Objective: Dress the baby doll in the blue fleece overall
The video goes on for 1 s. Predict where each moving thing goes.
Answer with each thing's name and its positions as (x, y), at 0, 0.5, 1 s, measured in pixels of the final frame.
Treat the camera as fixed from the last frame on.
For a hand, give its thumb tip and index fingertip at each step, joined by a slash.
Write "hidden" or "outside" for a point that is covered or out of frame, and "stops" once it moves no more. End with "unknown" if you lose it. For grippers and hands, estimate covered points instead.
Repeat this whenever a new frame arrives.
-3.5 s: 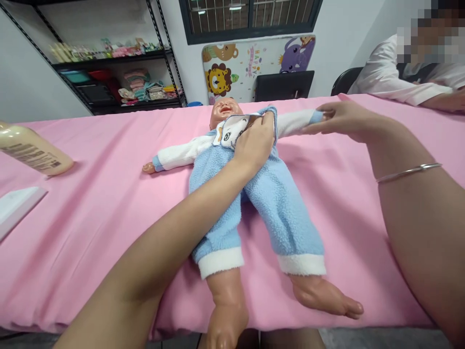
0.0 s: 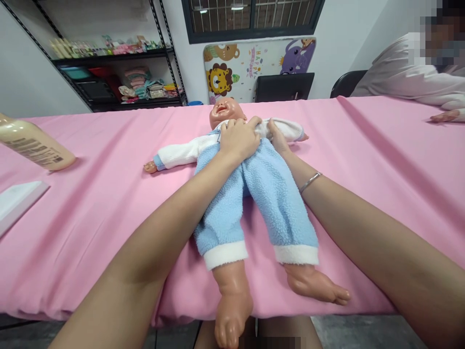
left hand: (253, 133)/(259, 122) (249, 132)/(248, 124) (247, 138)/(242, 126)

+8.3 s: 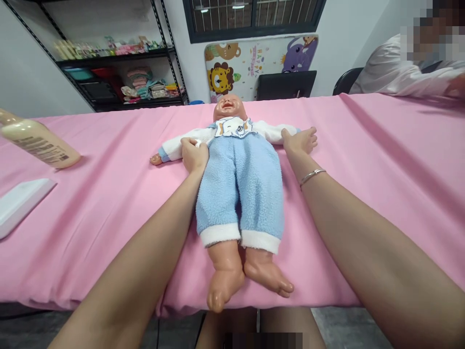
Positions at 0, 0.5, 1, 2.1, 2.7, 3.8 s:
left hand: (200, 148)/(194, 143) (206, 147)/(203, 157) (204, 150)/(198, 147) (204, 153)/(207, 149) stops
right hand: (284, 133)/(310, 130) (270, 133)/(269, 144) (258, 145)/(262, 137) (250, 155)/(255, 163) (270, 139)/(274, 144) (275, 142)/(276, 143)

